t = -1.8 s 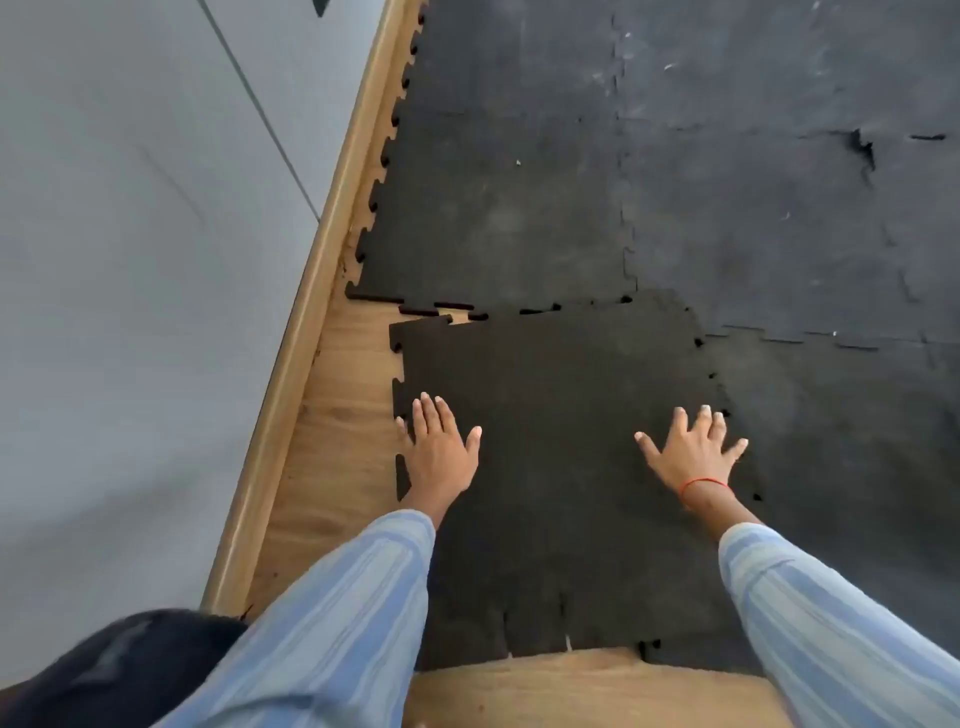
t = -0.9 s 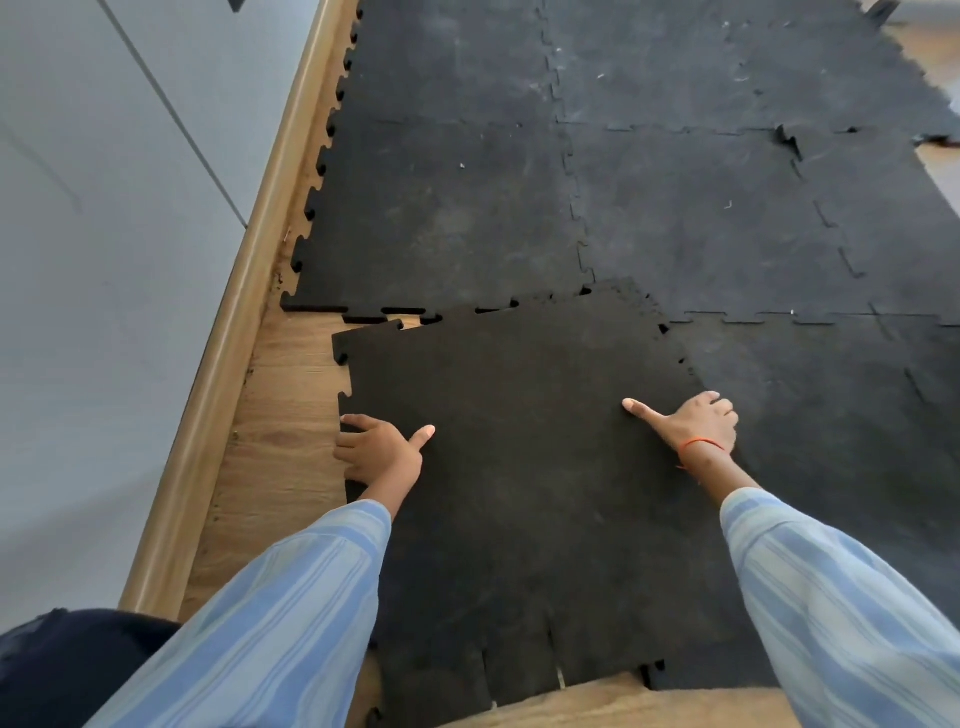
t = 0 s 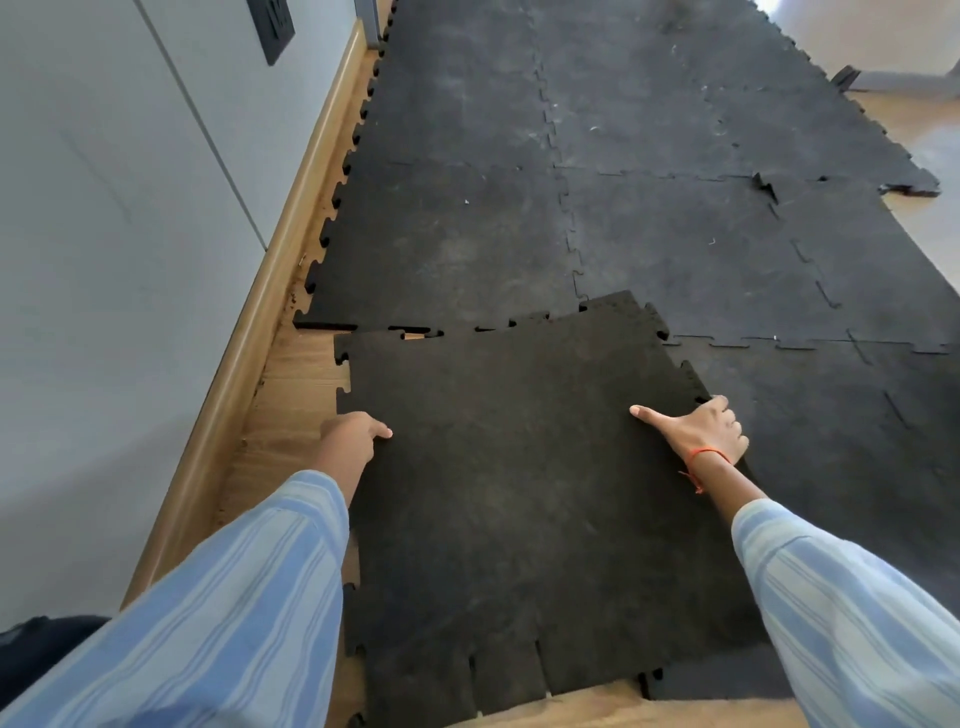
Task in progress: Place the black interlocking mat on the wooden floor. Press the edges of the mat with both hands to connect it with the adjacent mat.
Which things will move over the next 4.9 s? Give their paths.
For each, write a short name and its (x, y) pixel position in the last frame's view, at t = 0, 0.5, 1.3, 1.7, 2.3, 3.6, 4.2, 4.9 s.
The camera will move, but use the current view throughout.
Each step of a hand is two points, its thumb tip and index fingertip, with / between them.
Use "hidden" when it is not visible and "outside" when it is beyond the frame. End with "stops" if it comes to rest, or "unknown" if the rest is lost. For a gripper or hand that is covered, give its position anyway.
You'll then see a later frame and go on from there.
black interlocking mat tile: (528, 488) (455, 481) (460, 468) (465, 465) (461, 469) (445, 467) stops
left hand: (394, 436)/(356, 440) (323, 409)/(292, 412) (409, 391)/(370, 314) (407, 391)/(369, 317) (407, 396)/(333, 332) (372, 366)/(291, 335) (384, 355)/(346, 324) (386, 357)/(396, 321)
right hand: (633, 405)/(711, 411) (570, 431)/(628, 440) (493, 419)/(518, 341) (489, 384)/(514, 328) (537, 366)/(612, 341) (467, 389)/(495, 318) (466, 405)/(463, 320) (447, 409)/(425, 335)

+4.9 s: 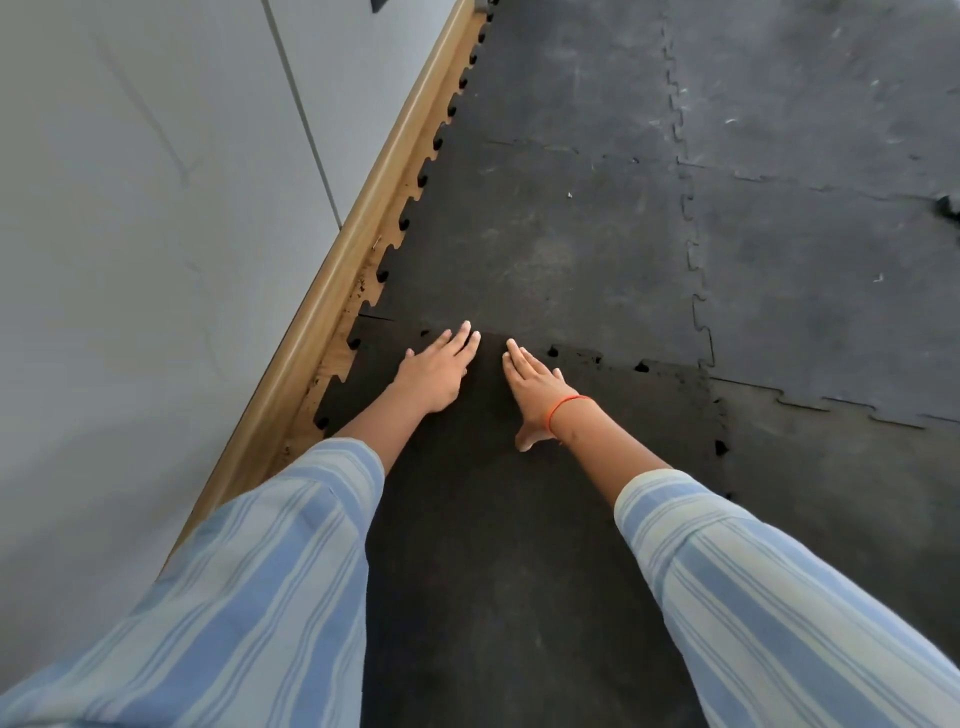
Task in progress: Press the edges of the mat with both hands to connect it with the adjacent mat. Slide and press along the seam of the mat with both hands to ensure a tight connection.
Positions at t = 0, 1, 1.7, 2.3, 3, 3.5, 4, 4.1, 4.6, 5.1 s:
black interlocking mat tile: (518, 528) (511, 525) (510, 524) (495, 529) stops
left hand: (457, 372)/(475, 331) (466, 382)/(506, 339) (493, 384)/(508, 345) (547, 397)/(566, 359) (648, 422)/(647, 374) (654, 422)/(652, 380) (657, 444)/(652, 396) (662, 451)/(655, 403) (667, 458)/(667, 412) (720, 504)/(716, 431)
right hand: (522, 448)/(507, 353) (517, 440)/(539, 351) (533, 440)/(578, 361) (560, 446)/(592, 357) (650, 442)/(678, 373) (670, 447)/(722, 400) (686, 433)/(717, 404) (709, 449)/(723, 421) (718, 491)/(743, 452) (715, 536)/(745, 469)

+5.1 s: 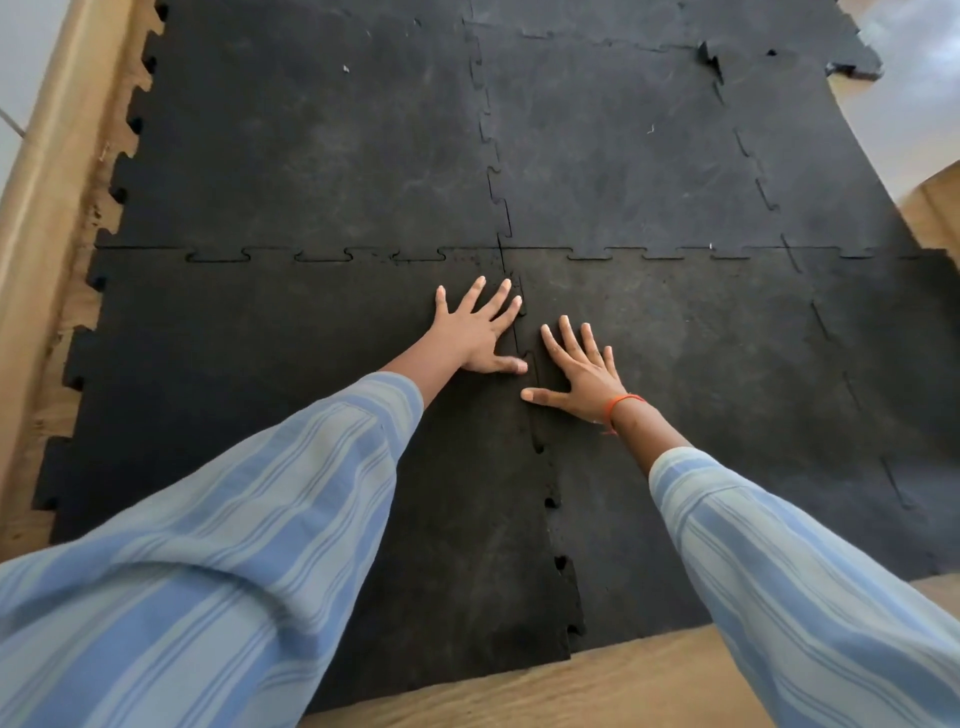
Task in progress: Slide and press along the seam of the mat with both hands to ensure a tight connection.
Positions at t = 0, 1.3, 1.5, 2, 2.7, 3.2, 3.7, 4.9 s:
left hand: (523, 360)/(516, 296) (526, 515)/(505, 379) (532, 521)/(508, 382) (534, 525)/(507, 387) (509, 416)/(517, 366) (496, 374)/(505, 332) (484, 325)/(498, 291) (295, 292)/(170, 239)
right hand: (523, 388)/(544, 325) (550, 550)/(557, 404) (546, 567)/(558, 415) (577, 604)/(557, 447) (499, 541)/(540, 486) (498, 464)/(528, 418) (500, 358)/(516, 318) (339, 349)/(347, 252)

